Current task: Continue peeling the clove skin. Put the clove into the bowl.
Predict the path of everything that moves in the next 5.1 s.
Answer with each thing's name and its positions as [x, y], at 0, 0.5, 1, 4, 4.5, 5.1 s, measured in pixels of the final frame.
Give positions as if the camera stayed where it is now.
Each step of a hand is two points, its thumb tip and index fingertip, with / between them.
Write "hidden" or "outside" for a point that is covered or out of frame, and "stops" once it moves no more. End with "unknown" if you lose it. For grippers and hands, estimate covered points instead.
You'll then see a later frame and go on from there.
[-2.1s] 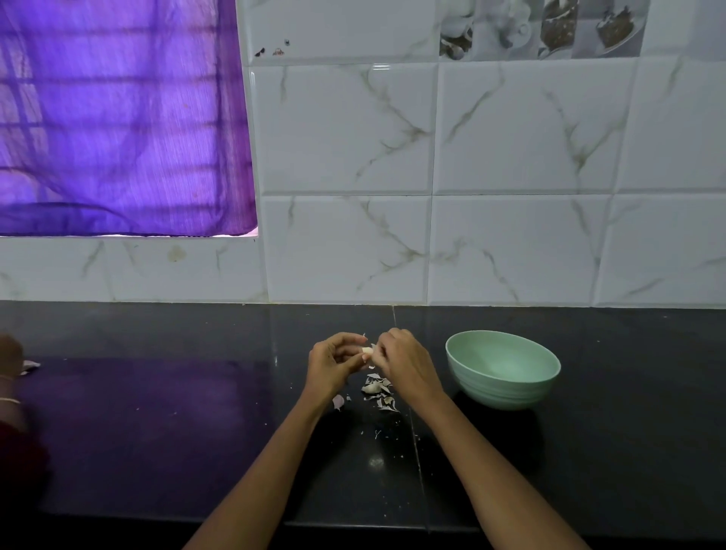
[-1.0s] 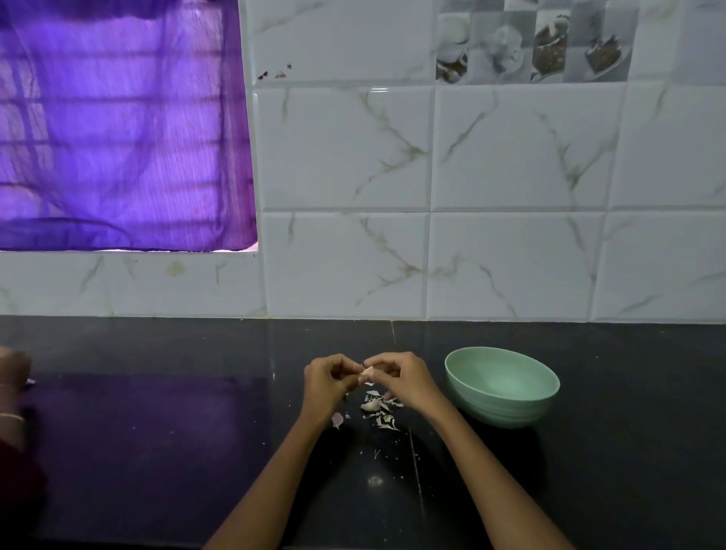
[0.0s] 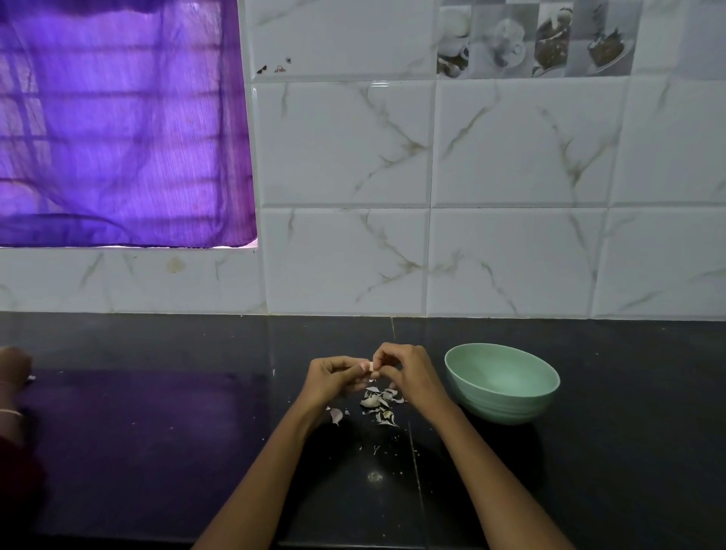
mint green bowl: [501, 382] [501, 382] [501, 382] [501, 384] [485, 373] [496, 375]
left hand: [366, 368]/[372, 366] [362, 363]/[364, 361] [354, 358]/[352, 350] [479, 382]/[476, 383] [475, 383]/[464, 376] [334, 337]/[346, 337]
right hand: [375, 371]/[374, 371] [368, 355]/[367, 364] [377, 350]/[376, 375] [461, 327]/[474, 340] [491, 352]/[487, 360] [380, 370]/[370, 349]

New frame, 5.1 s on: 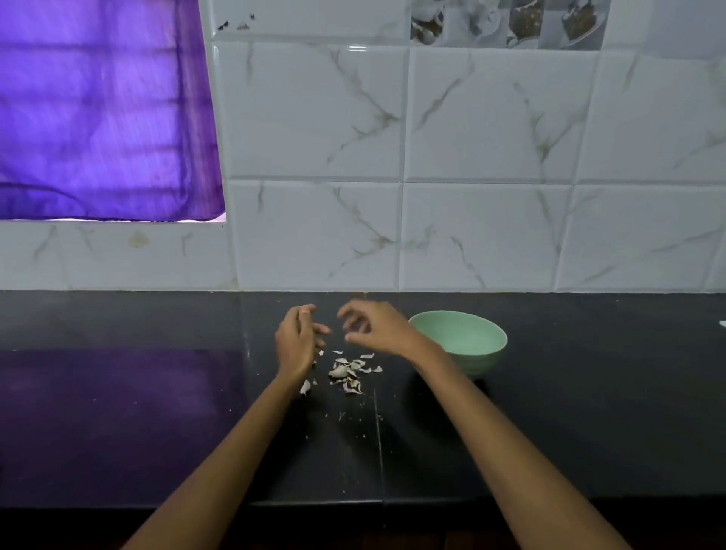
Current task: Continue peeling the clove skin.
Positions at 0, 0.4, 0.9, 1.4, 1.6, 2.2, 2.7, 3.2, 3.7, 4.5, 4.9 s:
garlic clove: [338, 372] [339, 354] [340, 332] [343, 332] [340, 333] [337, 333] [332, 323] [327, 313] [322, 302] [338, 323] [337, 326]
left hand: [301, 310]/[314, 310] [314, 318]/[320, 316] [333, 331]/[337, 332] [335, 329]/[339, 338] [334, 331]/[337, 341] [297, 315]/[314, 324] [296, 321]/[307, 324] [299, 323]/[310, 325] [312, 320]/[319, 317] [335, 323]/[334, 323] [334, 324]/[339, 339]
right hand: [346, 341]/[337, 321] [340, 345]/[333, 342] [348, 345]/[346, 329] [356, 337]/[346, 334] [362, 331]/[344, 321] [336, 336]/[337, 333] [334, 331]/[327, 332] [329, 353]/[327, 350] [328, 301]/[326, 304] [343, 322]/[339, 321] [342, 324]/[339, 321]

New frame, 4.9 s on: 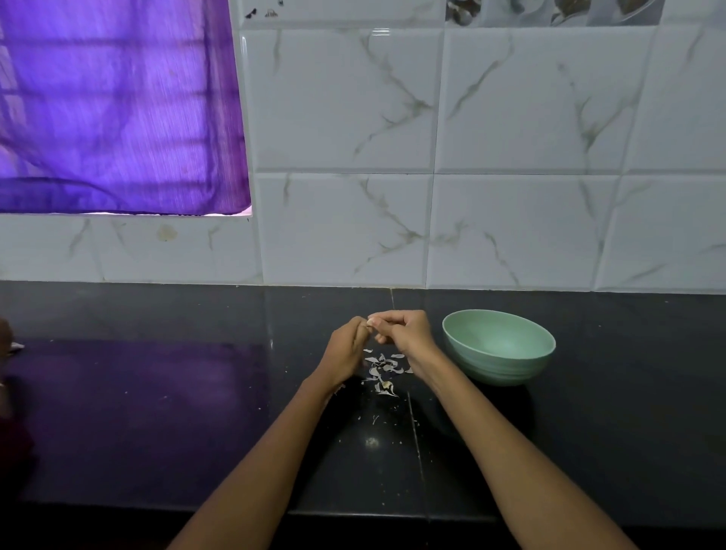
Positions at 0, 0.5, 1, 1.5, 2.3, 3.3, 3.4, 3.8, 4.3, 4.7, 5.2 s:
garlic clove: [369, 324] [372, 323] [367, 324] [368, 328] hidden [367, 319] [368, 319] [365, 320] [368, 320] [359, 324] [354, 321]
left hand: [365, 322]/[371, 337] [371, 327]/[380, 340] [366, 331]/[371, 330] [355, 329]/[368, 338] [314, 321]/[332, 328] [369, 321]/[377, 315] [367, 323]/[373, 317] [368, 323]/[375, 321] [364, 316]/[376, 321] [355, 316]/[362, 323] [349, 315]/[358, 317]
right hand: [373, 322]/[370, 319] [373, 323]/[369, 317] [368, 319]/[364, 314] [372, 324]/[367, 324] [359, 368]/[355, 368] [369, 316]/[364, 327] [373, 318]/[373, 321] [371, 319]/[366, 313] [374, 315]/[372, 317] [364, 322]/[362, 328] [385, 318]/[378, 327]

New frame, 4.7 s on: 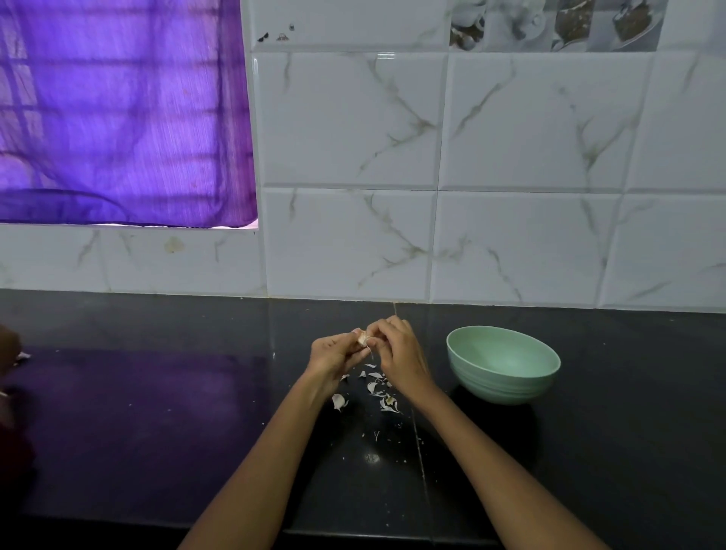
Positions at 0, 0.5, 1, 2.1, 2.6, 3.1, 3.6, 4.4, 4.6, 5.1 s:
garlic clove: [363, 339] [358, 336] [377, 339] [364, 334] [367, 341] [371, 346] [349, 332] [375, 351] stops
left hand: [360, 331]/[367, 338] [353, 329]/[363, 331] [376, 344]/[379, 344] [358, 334]/[372, 344] [367, 348]/[370, 343] [370, 351]/[374, 346] [350, 332]/[358, 330] [370, 348]/[380, 354] [383, 360]/[383, 357] [376, 355]/[379, 355]
right hand: [369, 337]/[366, 343] [389, 334]/[382, 343] [375, 337]/[377, 343] [378, 344]/[373, 351] [366, 343]/[370, 347] [370, 345]/[372, 355] [376, 357]/[379, 363] [374, 347]/[373, 348] [376, 348]/[377, 350] [381, 345]/[382, 349]

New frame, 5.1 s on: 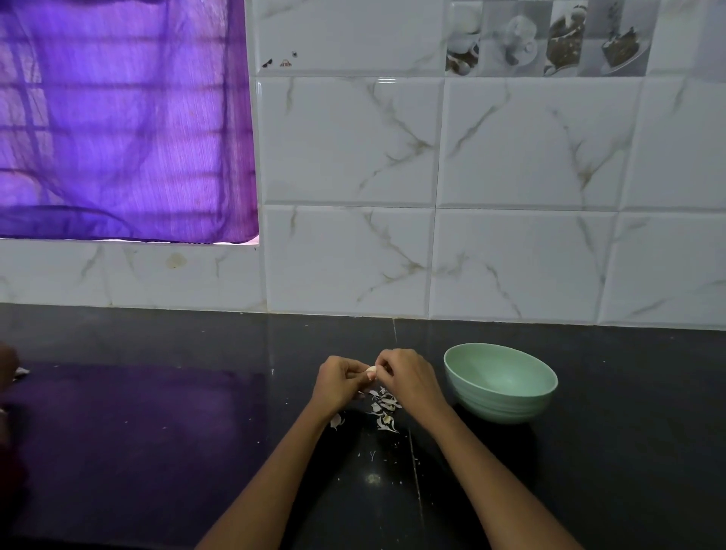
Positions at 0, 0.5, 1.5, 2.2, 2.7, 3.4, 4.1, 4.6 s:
garlic clove: [371, 371] [370, 358] [370, 366] [351, 351] [358, 353] [361, 354] [373, 350] [374, 357]
left hand: [373, 373]/[377, 372] [364, 360]/[377, 366] [368, 361]/[382, 374] [352, 347]/[364, 352] [357, 352]/[365, 354] [359, 345]/[365, 354] [350, 370]/[345, 348] [369, 359]/[377, 353]
right hand: [378, 363]/[379, 367] [382, 358]/[376, 365] [376, 368]/[374, 368] [371, 383]/[367, 383] [380, 369]/[384, 362] [377, 344]/[400, 377] [381, 349]/[373, 347] [382, 351]/[383, 355]

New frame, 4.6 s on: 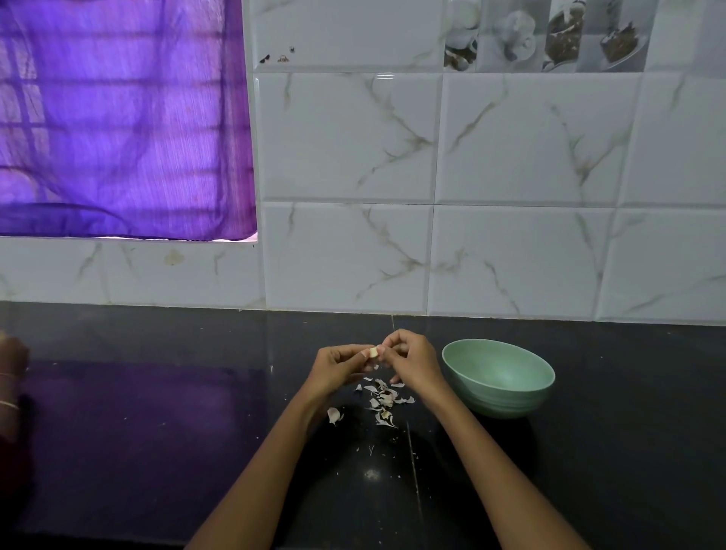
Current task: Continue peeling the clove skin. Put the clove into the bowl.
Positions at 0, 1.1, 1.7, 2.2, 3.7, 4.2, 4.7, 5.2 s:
mint green bowl: [498, 378] [498, 378] [498, 378] [498, 378] [498, 378] [498, 378] [484, 369] [482, 370]
garlic clove: [373, 353] [350, 341] [367, 352] [374, 343] [376, 347] [449, 297] [487, 382] hidden
left hand: [367, 355]/[375, 349] [352, 346]/[359, 346] [368, 356]/[370, 348] [355, 363]/[339, 329] [374, 360]/[368, 348] [449, 345]/[445, 364] [449, 381]/[453, 374] [379, 359]/[397, 357]
right hand: [381, 347]/[382, 350] [374, 338]/[373, 341] [364, 352]/[363, 346] [377, 341]/[373, 341] [374, 345]/[374, 348] [438, 293]/[441, 303] [505, 359]/[478, 351] [456, 305]/[482, 328]

